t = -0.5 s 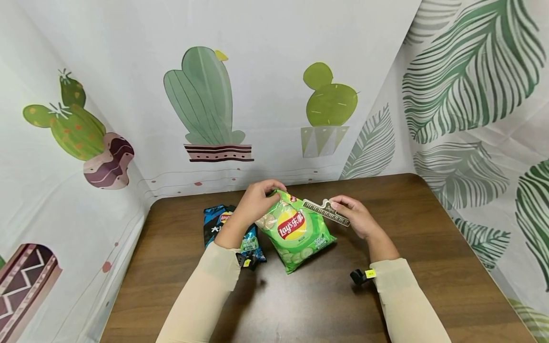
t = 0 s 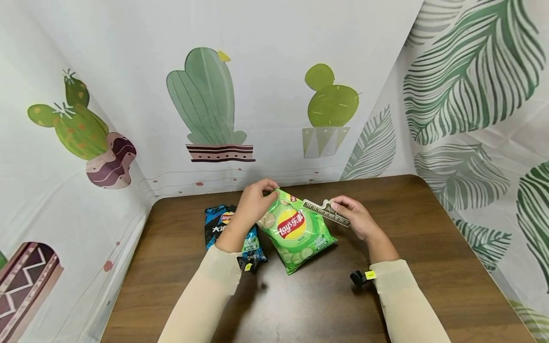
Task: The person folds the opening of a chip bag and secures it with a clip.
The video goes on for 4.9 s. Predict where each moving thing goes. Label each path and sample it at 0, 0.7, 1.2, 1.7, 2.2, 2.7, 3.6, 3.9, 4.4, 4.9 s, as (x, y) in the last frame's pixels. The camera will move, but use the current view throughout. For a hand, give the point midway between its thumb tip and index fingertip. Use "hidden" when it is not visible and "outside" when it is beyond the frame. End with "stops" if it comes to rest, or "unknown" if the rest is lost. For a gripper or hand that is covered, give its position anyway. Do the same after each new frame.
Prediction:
piano-key patterned clip: (327, 212) (326, 211) (323, 210) (319, 209) (317, 207) (314, 206) (307, 204) stops
left hand: (281, 190) (282, 190) (283, 190) (283, 190) (284, 191) (284, 191) (285, 190) (284, 190) (282, 186) (274, 181)
right hand: (332, 206) (332, 205) (330, 203) (327, 202) (324, 201) (321, 200) (315, 198) stops

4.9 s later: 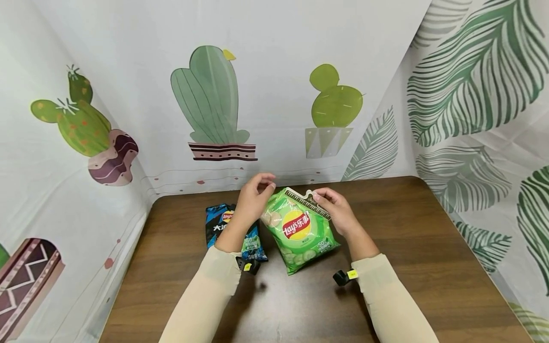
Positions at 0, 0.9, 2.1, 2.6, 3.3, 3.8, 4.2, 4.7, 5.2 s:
green Lay's chip bag: (299, 232) (300, 223) (303, 220) (304, 218) (306, 219) (306, 220) stops
piano-key patterned clip: (308, 202) (313, 199) (319, 198) (321, 198) (322, 199) (320, 202) stops
left hand: (276, 181) (260, 176) (272, 197) (280, 208) (287, 216) (290, 219) (290, 222) stops
right hand: (315, 196) (322, 193) (328, 193) (329, 194) (331, 197) (330, 200) (329, 203) stops

